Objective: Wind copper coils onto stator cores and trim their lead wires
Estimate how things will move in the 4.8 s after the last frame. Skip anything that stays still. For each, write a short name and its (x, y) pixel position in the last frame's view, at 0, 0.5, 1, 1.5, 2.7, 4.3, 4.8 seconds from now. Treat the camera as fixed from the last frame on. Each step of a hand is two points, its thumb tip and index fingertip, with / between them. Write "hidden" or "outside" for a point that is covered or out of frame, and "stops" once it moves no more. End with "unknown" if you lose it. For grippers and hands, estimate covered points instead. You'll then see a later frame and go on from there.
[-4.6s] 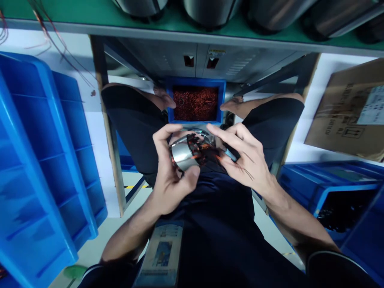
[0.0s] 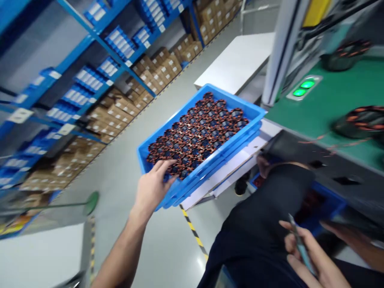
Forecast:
cutting pliers with light blue handles: (301, 246) (331, 280) outside outside outside (312, 199) (380, 241)
copper-wound steel stator: (362, 123) (362, 123) outside (360, 246) (370, 238) (300, 189) (336, 219)
left hand: (177, 173)/(176, 162) (369, 139)/(357, 102) outside (383, 282)/outside outside/(360, 232) (316, 192)/(294, 181) (350, 255)/(330, 200)
right hand: (284, 250)/(280, 223) outside/(310, 248) outside outside outside (313, 194)/(303, 204) (352, 238)/(342, 234)

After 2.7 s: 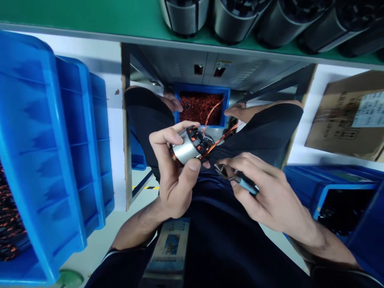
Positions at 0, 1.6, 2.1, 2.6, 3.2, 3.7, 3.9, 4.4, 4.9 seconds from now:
cutting pliers with light blue handles: (238, 178) (197, 115) (219, 124) (245, 177) (240, 168) (236, 168) (239, 166) (242, 153) (238, 163)
copper-wound steel stator: (190, 146) (186, 113) (196, 129) (209, 160) (202, 154) (203, 153) (203, 152) (211, 158) (216, 164)
left hand: (199, 159)/(184, 146) (191, 108)/(181, 108) (209, 152)/(187, 115) (204, 174)/(215, 139) (207, 165)/(205, 137) (207, 164)/(207, 137) (210, 162)/(207, 136) (227, 177)/(220, 137) (211, 152)/(218, 153)
right hand: (235, 180)/(219, 169) (193, 111)/(197, 123) (203, 141)/(205, 137) (222, 175)/(217, 172) (236, 170)/(217, 150) (235, 168)/(215, 145) (226, 167)/(213, 150) (232, 159)/(224, 131) (235, 165)/(218, 144)

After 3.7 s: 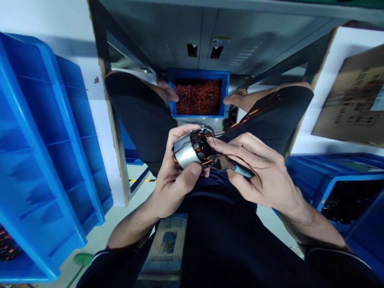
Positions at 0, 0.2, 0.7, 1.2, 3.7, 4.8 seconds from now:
cutting pliers with light blue handles: (233, 166) (236, 163) (240, 149) (235, 160) (234, 155) hidden
copper-wound steel stator: (192, 150) (193, 148) (202, 155) (208, 163) (200, 143) (62, 255)
left hand: (197, 164)/(197, 130) (200, 161)/(198, 128) (222, 177)/(212, 130) (200, 150)/(211, 150) (204, 139)/(200, 131) (83, 279)/(40, 238)
right hand: (232, 164)/(205, 140) (222, 163)/(205, 146) (229, 155)/(217, 122) (232, 161)/(210, 138) (223, 151)/(207, 136) unknown

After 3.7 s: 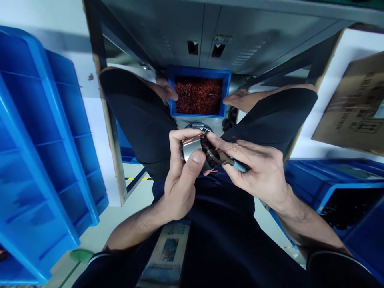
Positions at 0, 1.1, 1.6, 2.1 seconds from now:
cutting pliers with light blue handles: (233, 162) hidden hidden (171, 188)
copper-wound steel stator: (197, 150) (48, 265) (26, 257) (12, 260)
left hand: (200, 148)/(198, 137) outside/(25, 246) (40, 260)/(22, 246) (8, 278)/(11, 257)

